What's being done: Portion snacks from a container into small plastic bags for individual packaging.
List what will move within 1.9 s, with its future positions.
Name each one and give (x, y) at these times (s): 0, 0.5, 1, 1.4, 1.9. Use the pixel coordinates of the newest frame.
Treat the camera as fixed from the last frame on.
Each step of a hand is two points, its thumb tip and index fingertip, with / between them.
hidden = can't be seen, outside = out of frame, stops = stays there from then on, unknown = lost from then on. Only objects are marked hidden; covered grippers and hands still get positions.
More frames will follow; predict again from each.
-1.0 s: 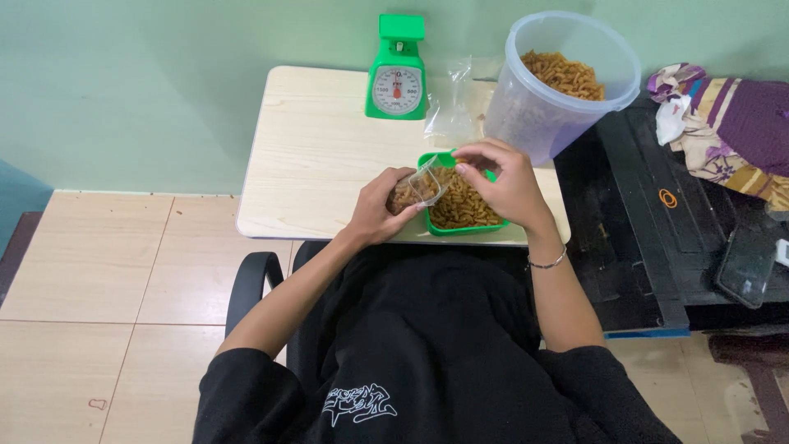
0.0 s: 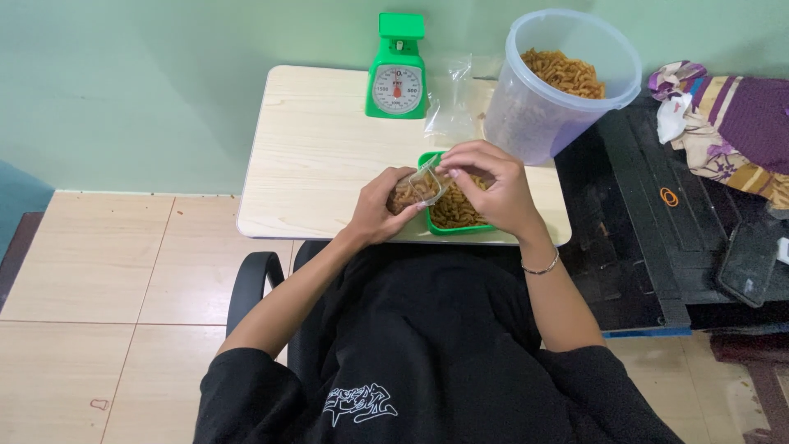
right hand: (447, 170)/(438, 166) (460, 197)/(450, 183) (464, 173)/(458, 165) (446, 175)/(432, 172) (458, 206)/(447, 190)

